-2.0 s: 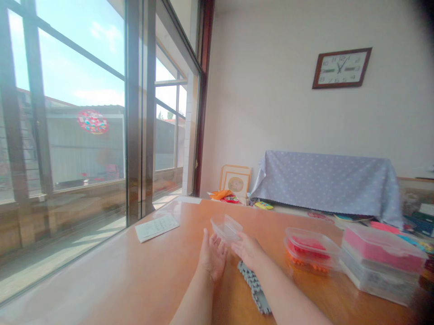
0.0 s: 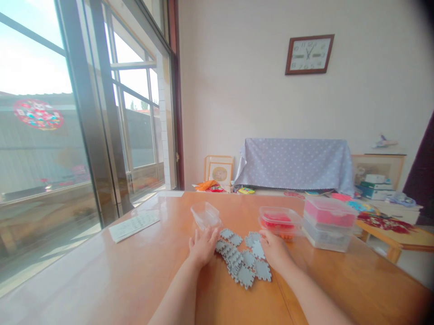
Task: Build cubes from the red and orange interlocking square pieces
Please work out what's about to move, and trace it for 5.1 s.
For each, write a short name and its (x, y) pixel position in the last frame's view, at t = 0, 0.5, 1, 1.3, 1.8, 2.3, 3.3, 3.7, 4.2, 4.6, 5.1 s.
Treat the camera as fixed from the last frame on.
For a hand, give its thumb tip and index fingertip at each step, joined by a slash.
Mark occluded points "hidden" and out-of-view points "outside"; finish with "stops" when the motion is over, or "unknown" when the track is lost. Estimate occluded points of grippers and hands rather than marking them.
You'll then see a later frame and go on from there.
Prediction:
clear container for red pieces: (279, 220) (279, 220) (279, 220) (279, 220) (279, 218) (279, 218) (236, 233) (229, 235) (229, 239) (232, 238) (237, 243)
clear plastic lid: (280, 214) (280, 214) (280, 214) (280, 214) (280, 212) (280, 213) (237, 225) (230, 228) (231, 231) (233, 230) (239, 227)
red interlocking square pieces: (277, 221) (277, 221) (277, 221) (277, 221) (278, 219) (280, 220) (234, 235) (228, 236) (228, 241) (231, 241) (238, 244)
left hand: (220, 240)/(218, 232) (219, 233)/(218, 238) (223, 224)/(219, 229) (245, 217)/(241, 213) (282, 228)/(266, 202) (279, 224)/(269, 208) (235, 231)/(213, 213) (220, 227)/(208, 216) (220, 229)/(217, 220) (220, 231)/(219, 220) (231, 241)/(224, 218)
right hand: (262, 239)/(258, 236) (264, 237)/(263, 244) (267, 234)/(267, 243) (274, 228)/(273, 237) (289, 225)/(283, 230) (290, 225)/(283, 228) (264, 224)/(254, 220) (258, 232)/(251, 225) (255, 236)/(248, 232) (257, 233)/(250, 232) (266, 225)/(261, 227)

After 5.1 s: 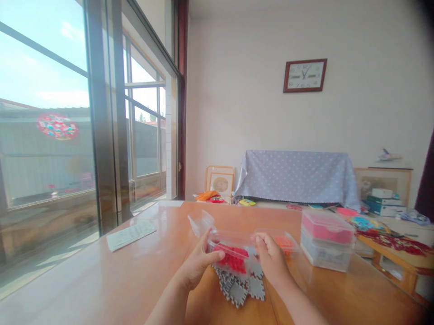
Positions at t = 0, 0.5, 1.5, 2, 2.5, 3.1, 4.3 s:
clear container for red pieces: (231, 256) (228, 253) (224, 254) (225, 244) (216, 229) (206, 224) (179, 224)
clear plastic lid: (234, 240) (242, 224) (249, 223) (256, 226) (253, 226) (250, 229) (225, 234)
red interlocking square pieces: (231, 257) (228, 251) (224, 252) (233, 254) (232, 261) stops
left hand: (222, 253)/(218, 229) (222, 256)/(207, 229) (211, 238)/(203, 231) (224, 244)/(215, 227) (212, 235)/(200, 222) (188, 229)/(184, 229) (166, 236)/(168, 239)
right hand: (258, 238)/(254, 241) (264, 237)/(261, 240) (265, 238)/(265, 242) (269, 240)/(269, 241) (268, 240)/(268, 242) (265, 241)/(265, 243) (241, 239)/(240, 241)

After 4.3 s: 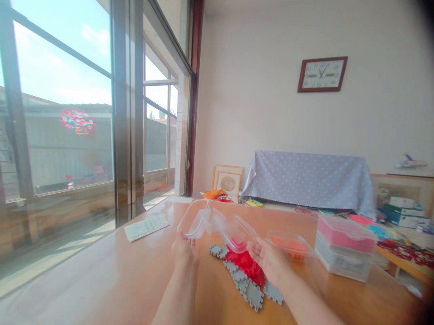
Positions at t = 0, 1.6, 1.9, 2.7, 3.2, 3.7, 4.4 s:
clear container for red pieces: (195, 219) (190, 235) (192, 233) (191, 223) stops
clear plastic lid: (237, 233) (215, 216) stops
clear container for orange pieces: (290, 246) (290, 246) (290, 246) (290, 246) (290, 246) (287, 245) (249, 241)
clear plastic lid: (290, 239) (290, 239) (290, 239) (290, 239) (290, 239) (287, 240) (249, 235)
gray interlocking square pieces: (244, 281) (244, 281) (244, 281) (246, 294) (259, 287) stops
red interlocking square pieces: (246, 266) (246, 266) (246, 266) (230, 256) (254, 256) (279, 259) (279, 259)
orange interlocking square pieces: (290, 246) (290, 246) (290, 246) (290, 246) (290, 246) (286, 245) (248, 239)
left hand: (182, 230)/(184, 233) (183, 233)/(189, 232) (188, 231)/(196, 229) (203, 231)/(202, 233) (235, 260)/(235, 253) (240, 250)/(237, 242) (251, 257)/(233, 226)
right hand: (256, 238)/(256, 240) (254, 252)/(254, 252) (275, 251)/(273, 252) (245, 276)/(238, 265) (277, 251)/(278, 241) (286, 251)/(284, 245) (255, 259)/(248, 247)

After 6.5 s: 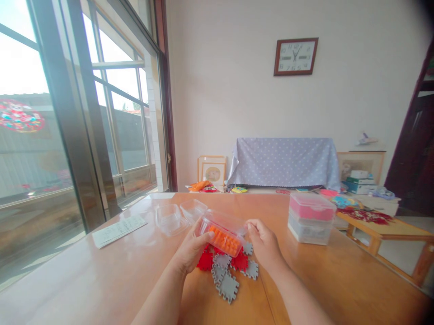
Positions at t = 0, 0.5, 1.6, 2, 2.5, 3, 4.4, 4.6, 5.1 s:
clear container for orange pieces: (221, 238) (226, 236) (215, 225) (215, 224) (207, 216) (199, 213) (154, 213) (149, 213) (147, 215)
clear plastic lid: (224, 224) (228, 222) (254, 212) (250, 216) (250, 218) (252, 214) (198, 219) (187, 220) (185, 215)
orange interlocking square pieces: (224, 240) (229, 236) (217, 225) (224, 228) (213, 243) stops
left hand: (215, 232)/(213, 214) (210, 230)/(212, 223) (211, 234)/(204, 219) (215, 237)/(205, 217) (203, 226)/(193, 215) (190, 224)/(186, 223) (156, 222)/(155, 224) (151, 222)/(149, 226) (151, 223)/(147, 229)
right hand: (250, 226)/(246, 227) (251, 228)/(246, 222) (269, 226)/(270, 227) (265, 228)/(265, 230) (262, 230)/(264, 232) (266, 227)/(268, 228) (219, 222)/(222, 224) (208, 223)/(210, 224) (202, 217)/(204, 216)

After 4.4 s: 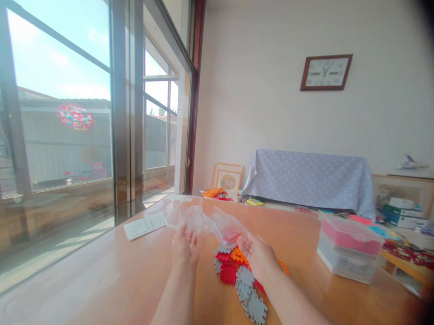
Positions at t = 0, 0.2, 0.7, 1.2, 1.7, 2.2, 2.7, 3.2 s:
clear container for orange pieces: (185, 214) (182, 213) (181, 215) (185, 216) (192, 222) (192, 222) (189, 223) (191, 219)
clear plastic lid: (228, 227) (217, 226) (214, 220) (210, 219) (212, 215) (210, 212) (213, 212) (216, 210)
red interlocking square pieces: (229, 269) (229, 269) (229, 269) (229, 269) (229, 269) (229, 269) (229, 269) (248, 269)
orange interlocking square pieces: (241, 257) (241, 257) (241, 257) (241, 257) (241, 257) (241, 257) (241, 257) (251, 258)
left hand: (186, 223)/(185, 225) (183, 222)/(180, 225) (183, 223)/(177, 228) (190, 223)/(185, 227) (201, 225)/(197, 229) (198, 225)/(196, 229) (199, 229)/(198, 231) (248, 277)/(233, 240)
right hand: (248, 233)/(250, 236) (236, 232)/(237, 233) (228, 224)/(230, 224) (217, 224)/(219, 227) (205, 223)/(206, 228) (212, 216)/(213, 219) (221, 211)/(223, 215) (245, 254)/(244, 243)

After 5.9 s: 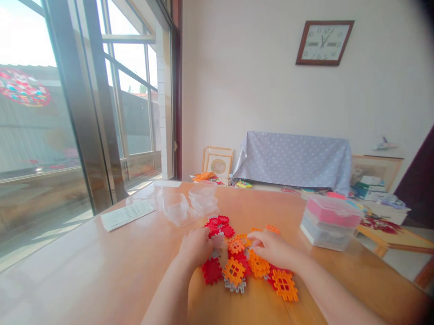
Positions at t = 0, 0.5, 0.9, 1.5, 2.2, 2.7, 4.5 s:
red interlocking square pieces: (227, 255) (227, 253) (224, 235) (231, 237) (230, 232) (237, 233) (249, 233)
orange interlocking square pieces: (254, 261) (254, 255) (253, 239) (254, 242) (256, 243) stops
left hand: (211, 241)/(210, 243) (226, 242)/(224, 224) (231, 255)/(236, 243) unknown
right hand: (257, 250)/(248, 243) (264, 284)/(255, 243) (275, 248)/(271, 248) (288, 230)/(282, 233) (276, 255)/(274, 231) (286, 243)/(284, 244) (357, 228)/(372, 220)

